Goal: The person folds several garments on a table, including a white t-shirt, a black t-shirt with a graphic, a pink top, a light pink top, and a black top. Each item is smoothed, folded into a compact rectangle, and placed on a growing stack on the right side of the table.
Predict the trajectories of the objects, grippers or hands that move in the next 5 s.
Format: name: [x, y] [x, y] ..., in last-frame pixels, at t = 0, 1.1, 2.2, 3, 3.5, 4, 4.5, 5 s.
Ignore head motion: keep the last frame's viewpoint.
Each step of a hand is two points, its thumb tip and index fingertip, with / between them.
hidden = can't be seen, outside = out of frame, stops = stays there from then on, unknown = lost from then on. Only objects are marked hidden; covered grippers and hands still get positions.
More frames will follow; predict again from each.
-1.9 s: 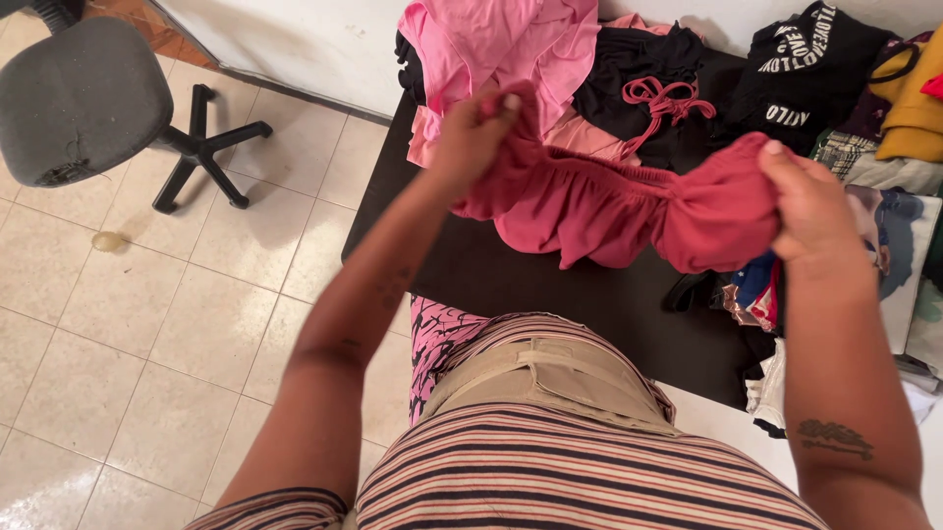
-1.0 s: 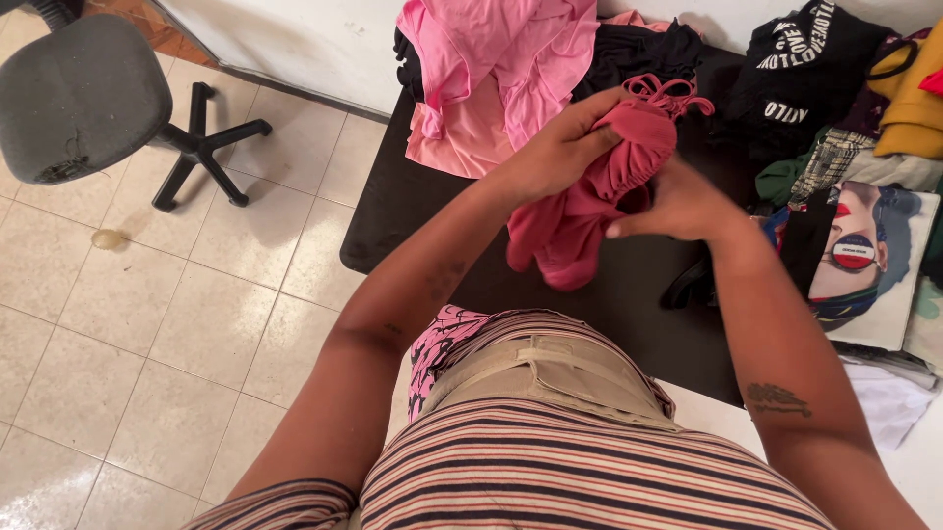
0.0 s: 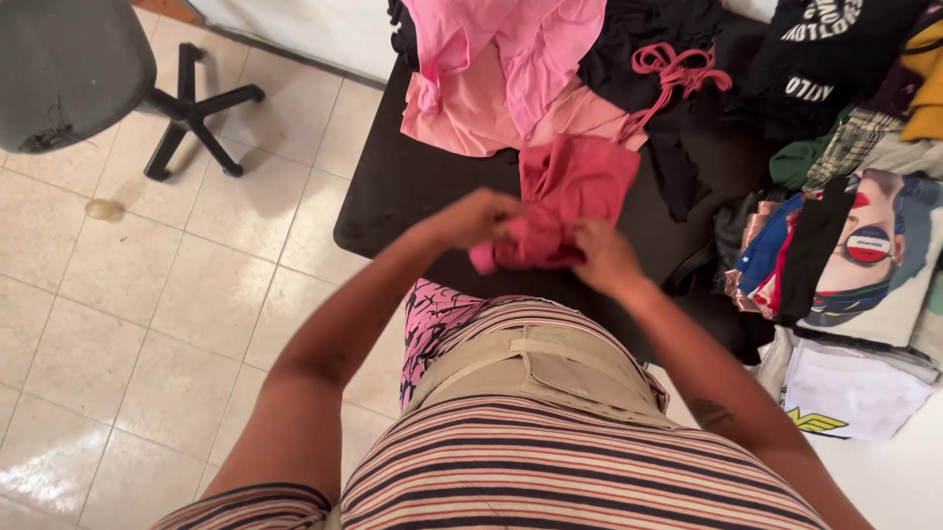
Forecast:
dark coral top with tie strings: [563, 206] [564, 213] [571, 205] [579, 202] [558, 206] [555, 202] [534, 184] [581, 167]
left hand: [522, 234]/[533, 221] [527, 193]/[533, 191] [545, 247]/[557, 222] [543, 202]/[538, 188] [562, 195]/[559, 200] [561, 201]/[560, 180] [552, 189]/[548, 167] [579, 151]/[563, 162]
right hand: [569, 262]/[570, 237] [600, 232]/[591, 239] [570, 271]/[579, 230] [565, 248]/[571, 203] [562, 209]/[562, 202] [597, 201]/[598, 190] [604, 202]/[607, 211] [555, 214]/[548, 227]

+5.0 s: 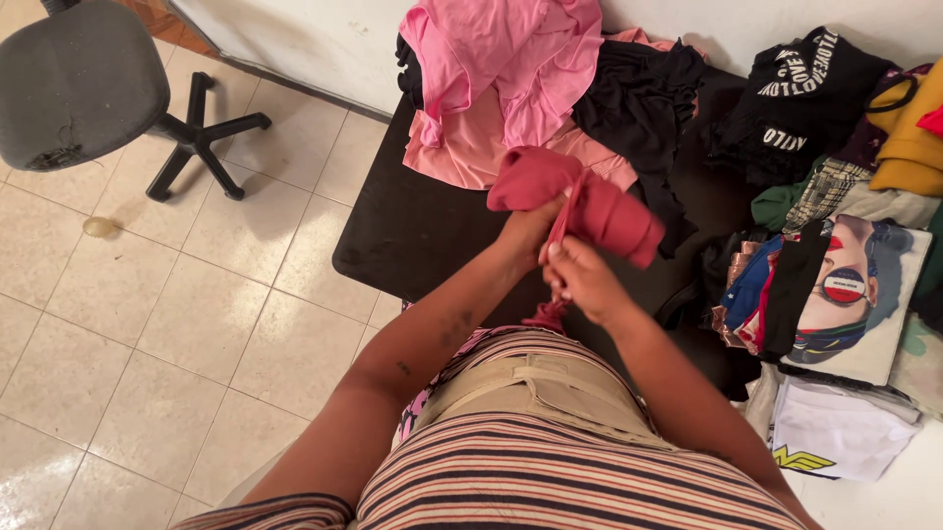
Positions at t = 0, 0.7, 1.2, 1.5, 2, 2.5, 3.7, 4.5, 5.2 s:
dark coral top with tie strings: [578, 203] [565, 228] [577, 177] [562, 222] [554, 194] [564, 242] [567, 244] [573, 250] [574, 223]
left hand: [576, 189]/[560, 198] [573, 228]/[549, 210] [555, 159]/[557, 177] [562, 206]/[548, 192] [558, 198]/[530, 197] [576, 212]/[565, 215] [589, 256]/[577, 228] [587, 267]/[580, 228] [584, 235]/[566, 197]
right hand: [552, 246]/[545, 258] [636, 205]/[632, 215] [564, 273]/[562, 274] [659, 225]/[661, 226] [553, 271]/[549, 251] [586, 233]/[568, 227] [602, 253]/[594, 218] [608, 260]/[605, 270] [585, 237]/[613, 239]

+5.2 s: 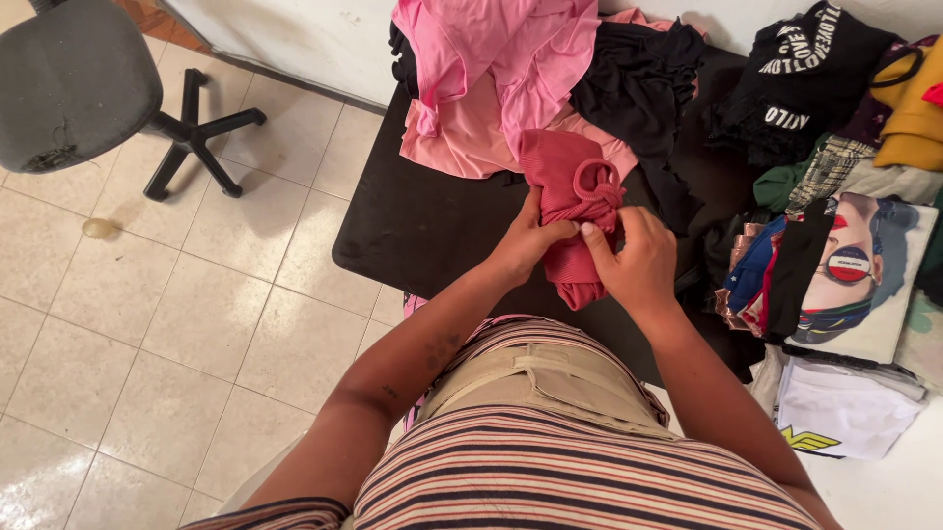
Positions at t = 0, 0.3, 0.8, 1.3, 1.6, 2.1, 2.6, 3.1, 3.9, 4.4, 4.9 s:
dark coral top with tie strings: [573, 213] [566, 228] [579, 204] [694, 174] [728, 180] [738, 181] [729, 186] stops
bright pink top: [498, 54] [498, 54] [498, 54] [498, 54] [498, 54] [498, 54] [498, 54] [498, 54] [511, 79] [581, 232] [689, 223]
left hand: [584, 226]/[565, 187] [586, 205]/[565, 195] [589, 196]/[567, 174] [572, 219]/[570, 207] [554, 232]/[548, 225] [548, 239]/[544, 239] [534, 243]/[532, 248] [532, 183]/[532, 170] [611, 231]/[611, 221] [542, 226]/[550, 204] [486, 163]/[483, 166]
right hand: [585, 228]/[613, 230] [582, 235]/[604, 254] [620, 229]/[616, 211] [680, 210]/[701, 183] [708, 200]/[731, 192] [716, 209]/[763, 191] [649, 198]/[672, 172] [597, 241]/[600, 228] [592, 197]/[614, 157] [680, 236]/[661, 234] [920, 207]/[886, 217]

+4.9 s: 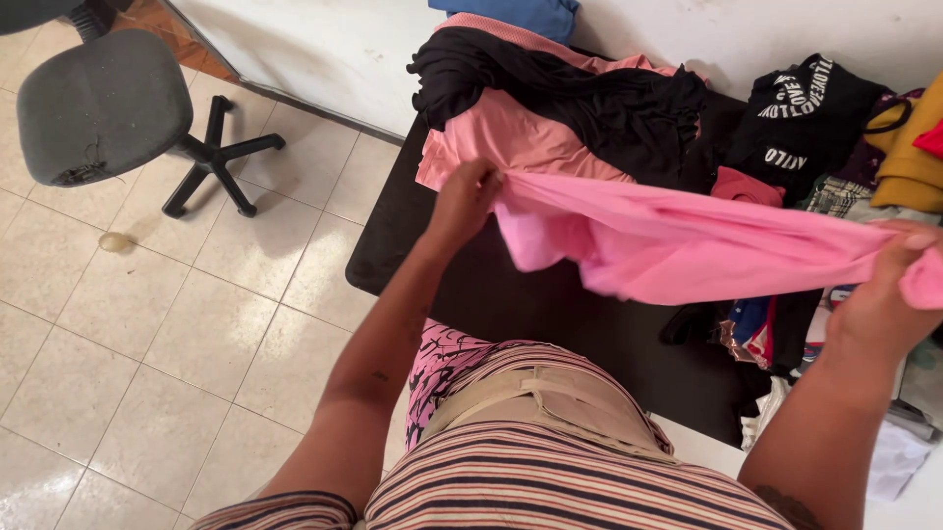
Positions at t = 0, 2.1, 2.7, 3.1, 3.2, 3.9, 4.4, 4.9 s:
bright pink top: [693, 243] [614, 145] [556, 255] [552, 279] [558, 276] [554, 266] [539, 268] [534, 265]
left hand: [498, 178]/[495, 181] [414, 9]/[403, 39] [437, 272]/[440, 280] [441, 263]/[425, 273] [452, 235]/[432, 246] [416, 273]/[408, 265] [407, 276]/[386, 269] [385, 270]/[383, 259]
right hand: [915, 227]/[883, 237] [857, 146]/[844, 148] [739, 341]/[718, 328] [710, 334]/[700, 326] [715, 305]/[706, 296] [641, 302]/[650, 296] [636, 300]/[643, 299] [599, 281]/[620, 277]

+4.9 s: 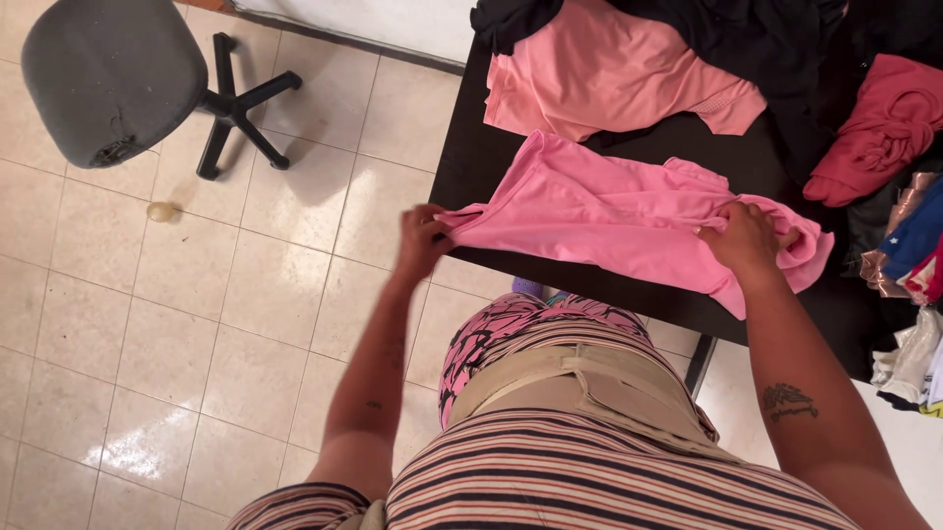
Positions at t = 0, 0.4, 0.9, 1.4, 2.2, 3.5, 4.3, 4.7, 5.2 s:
bright pink top: [626, 221] [622, 223] [633, 221] [632, 215] [638, 214] [801, 110] [659, 200] [658, 208] [668, 195]
left hand: [456, 239]/[454, 228] [492, 215]/[496, 200] [529, 166]/[527, 168] [556, 151]/[561, 131] [633, 199]/[616, 187] [716, 164]/[705, 151] [612, 217]/[602, 223] [604, 228]/[600, 213] [639, 171]/[636, 164]
right hand: [696, 226]/[719, 219] [711, 240]/[725, 225] [768, 242]/[773, 244] [767, 208]/[780, 187] [658, 243]/[651, 255] [826, 195]/[837, 181] [689, 237]/[691, 243] [687, 247]/[696, 238] [701, 204]/[724, 183]

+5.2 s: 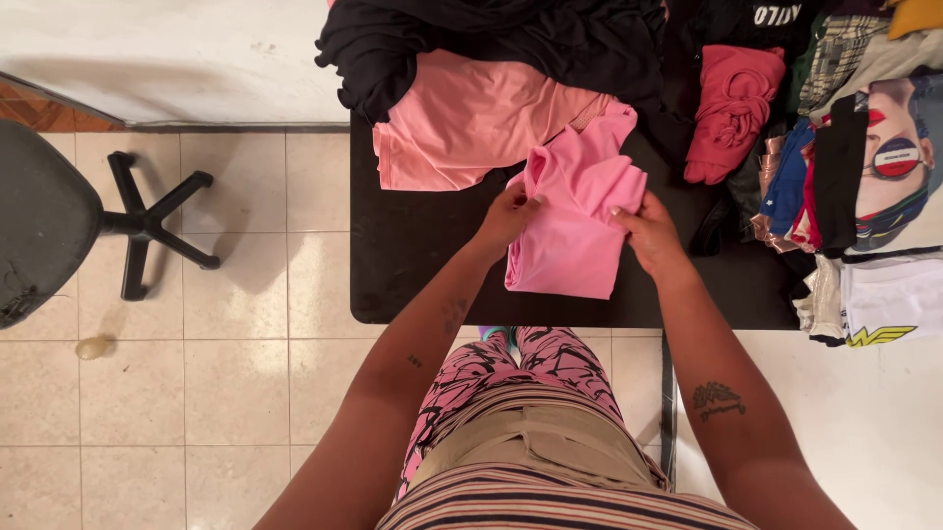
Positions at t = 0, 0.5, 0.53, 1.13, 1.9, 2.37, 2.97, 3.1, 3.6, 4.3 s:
bright pink top: [575, 213] [570, 212] [571, 212] [566, 232] [566, 223] [555, 218] [551, 212] [551, 211] [550, 220] [642, 251]
left hand: [540, 200]/[536, 193] [550, 312]/[562, 279] [546, 315]/[558, 278] [526, 300]/[525, 293] [528, 182]/[516, 181] [525, 207]/[501, 179] [532, 265]/[550, 236] [538, 269]/[549, 236] [518, 230]/[497, 230] [606, 252]/[612, 230]
right hand: [606, 213]/[621, 188] [574, 314]/[576, 268] [573, 317]/[573, 272] [597, 302]/[599, 288] [625, 193]/[627, 188] [590, 174]/[599, 184] [575, 220]/[579, 190] [575, 221]/[584, 184] [589, 222]/[601, 223] [684, 268]/[670, 252]

